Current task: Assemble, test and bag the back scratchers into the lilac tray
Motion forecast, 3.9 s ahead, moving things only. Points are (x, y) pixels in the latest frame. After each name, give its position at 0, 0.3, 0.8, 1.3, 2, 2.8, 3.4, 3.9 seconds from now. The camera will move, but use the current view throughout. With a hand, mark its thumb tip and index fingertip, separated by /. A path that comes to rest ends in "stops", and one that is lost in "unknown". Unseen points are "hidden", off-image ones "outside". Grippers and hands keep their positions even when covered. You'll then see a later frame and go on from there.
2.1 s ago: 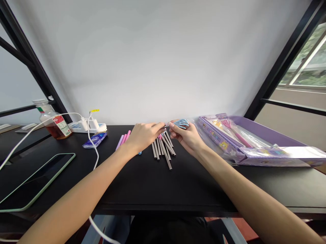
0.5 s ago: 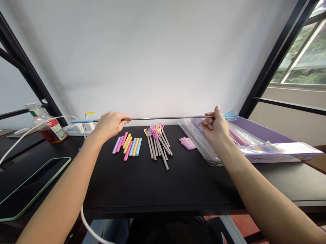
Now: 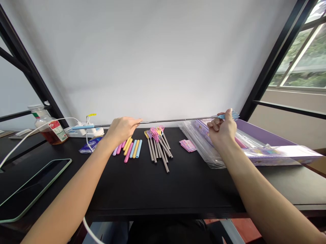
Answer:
blue telescopic back scratcher: (157, 121) (147, 125) (159, 124) (169, 125) (166, 128) (163, 137) (158, 130) (154, 130)
clear plastic sleeve bag: hidden hidden hidden hidden hidden (205, 140) (184, 150) (179, 145)
left hand: (136, 124)/(141, 122) (153, 126)/(156, 124) (159, 126)/(152, 129) (162, 131)/(154, 133) (162, 134)/(162, 129) (163, 141)/(162, 143) (161, 128)/(166, 131) (159, 128)/(163, 132)
right hand: (231, 108)/(222, 115) (197, 106)/(188, 117) (201, 107)/(188, 116) (186, 115)/(173, 121) (191, 127)/(188, 120) (204, 126)/(200, 124) (168, 140)/(160, 141) (174, 132)/(170, 130)

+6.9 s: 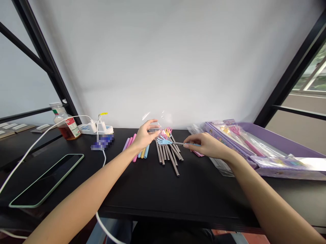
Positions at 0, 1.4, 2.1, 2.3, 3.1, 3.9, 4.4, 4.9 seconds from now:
blue telescopic back scratcher: (181, 144) (169, 135) (160, 127) (160, 129) (162, 128) (163, 126) (170, 145) (172, 163)
clear plastic sleeve bag: (155, 123) (157, 124) (144, 117) (151, 122) (159, 126) (161, 125) (170, 144) (174, 169)
left hand: (161, 131)/(158, 121) (170, 137)/(173, 131) (170, 137)/(170, 128) (166, 139)/(169, 130) (170, 133)/(168, 127) (175, 145)/(172, 132) (169, 133)/(167, 130) (173, 151)/(172, 137)
right hand: (184, 145)/(185, 149) (176, 143)/(178, 141) (178, 139)/(179, 133) (178, 145)/(179, 142) (173, 146)/(180, 146) (174, 146)/(179, 140) (183, 165)/(189, 163) (196, 147)/(197, 143)

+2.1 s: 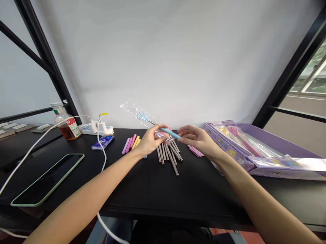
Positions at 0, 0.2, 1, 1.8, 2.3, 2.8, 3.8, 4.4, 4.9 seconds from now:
blue telescopic back scratcher: (159, 127) (160, 129) (162, 128) (163, 126) (169, 146) (171, 163) (170, 166) stops
clear plastic sleeve bag: (144, 118) (151, 122) (159, 126) (161, 125) (169, 144) (173, 169) (171, 171) stops
left hand: (170, 137)/(170, 129) (166, 140)/(168, 130) (170, 134)/(168, 127) (174, 145)/(171, 133) (168, 133)/(167, 130) (172, 151)/(172, 137) (164, 140)/(166, 134) (164, 141)/(167, 136) (159, 137)/(163, 132)
right hand: (178, 139)/(178, 133) (177, 145)/(179, 143) (172, 147)/(179, 146) (174, 146)/(179, 141) (182, 165)/(188, 163) (195, 147)/(196, 143) (195, 148)/(193, 147) (197, 147)/(192, 145) (192, 135)/(192, 135)

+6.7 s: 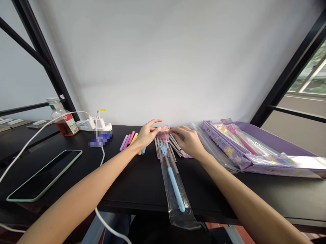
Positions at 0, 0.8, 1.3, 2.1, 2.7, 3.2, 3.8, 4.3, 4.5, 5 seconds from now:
blue telescopic back scratcher: (171, 171) (172, 176) (172, 176) (172, 177) (171, 177) (173, 177) (173, 150) (169, 137) (169, 137) (173, 139)
clear plastic sleeve bag: (172, 176) (173, 181) (173, 181) (173, 182) (173, 182) (175, 182) (174, 152) (168, 137) (168, 137) (173, 139)
pink label card: (165, 131) (164, 131) (164, 133) (163, 138) (161, 138) (160, 138) (150, 117) (144, 112) (143, 110) (146, 110)
left hand: (161, 128)/(163, 121) (162, 129)/(165, 122) (162, 129)/(165, 121) (161, 127)/(163, 120) (166, 140)/(164, 128) (165, 149)/(165, 130) (157, 122)/(149, 108) (165, 125)/(164, 126) (165, 124)/(165, 129) (167, 123)/(165, 127)
right hand: (174, 133)/(168, 132) (174, 134)/(167, 133) (173, 134)/(168, 130) (170, 137)/(164, 136) (165, 162)/(176, 151) (165, 161)/(178, 152) (165, 148)/(173, 153) (167, 145)/(171, 153) (167, 145)/(173, 150) (174, 143)/(178, 150)

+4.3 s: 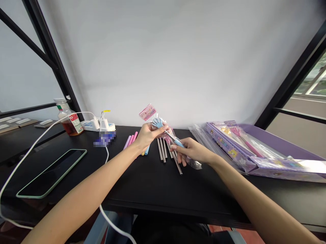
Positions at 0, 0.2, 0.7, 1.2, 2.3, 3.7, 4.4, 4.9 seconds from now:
blue telescopic back scratcher: (173, 138) (173, 138) (177, 140) (246, 114) (248, 142) stops
clear plastic sleeve bag: (172, 138) (172, 137) (177, 140) (245, 111) (248, 142) stops
pink label card: (148, 113) (147, 111) (150, 111) (232, 81) (230, 122) stops
left hand: (169, 126)/(168, 127) (169, 125)/(169, 130) (171, 124)/(169, 127) (221, 137)/(219, 133) (189, 156)/(192, 147) (187, 148)/(200, 150) (186, 141)/(196, 146) (184, 146)/(197, 153)
right hand: (171, 146)/(174, 153) (171, 145)/(177, 151) (178, 144)/(182, 151) (242, 118)/(243, 125) (206, 132)/(202, 132) (211, 130)/(206, 129) (210, 135)/(206, 134) (211, 134)/(207, 134)

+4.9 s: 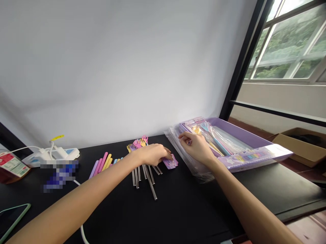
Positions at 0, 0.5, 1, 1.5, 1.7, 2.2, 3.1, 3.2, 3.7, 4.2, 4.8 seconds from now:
metal scratcher rod with pink claw: (147, 174) (147, 174) (147, 174) (150, 171) (144, 164) (142, 162) (143, 162) (143, 162) (144, 158) (156, 133) (160, 136)
pink handle grip: (111, 168) (111, 168) (111, 168) (111, 168) (111, 168) (111, 168) (111, 168) (118, 179) (121, 166) (129, 155) (130, 156)
left hand: (159, 158)/(173, 163) (157, 148)/(160, 154) (131, 158)/(131, 163) (117, 157)/(118, 160) (107, 157)/(106, 159) (108, 161)/(109, 164) (115, 177)/(115, 172) (116, 174)/(116, 170) (121, 165)/(122, 152) (130, 156)/(135, 149) (131, 158)/(136, 148)
right hand: (182, 140)/(178, 140) (181, 143)/(177, 142) (153, 156)/(151, 157) (147, 169)/(147, 165) (141, 162)/(146, 158) (136, 161)/(145, 158) (137, 160)/(145, 157) (137, 160)/(146, 157) (138, 156)/(147, 151) (157, 129)/(160, 130) (157, 132)/(159, 135)

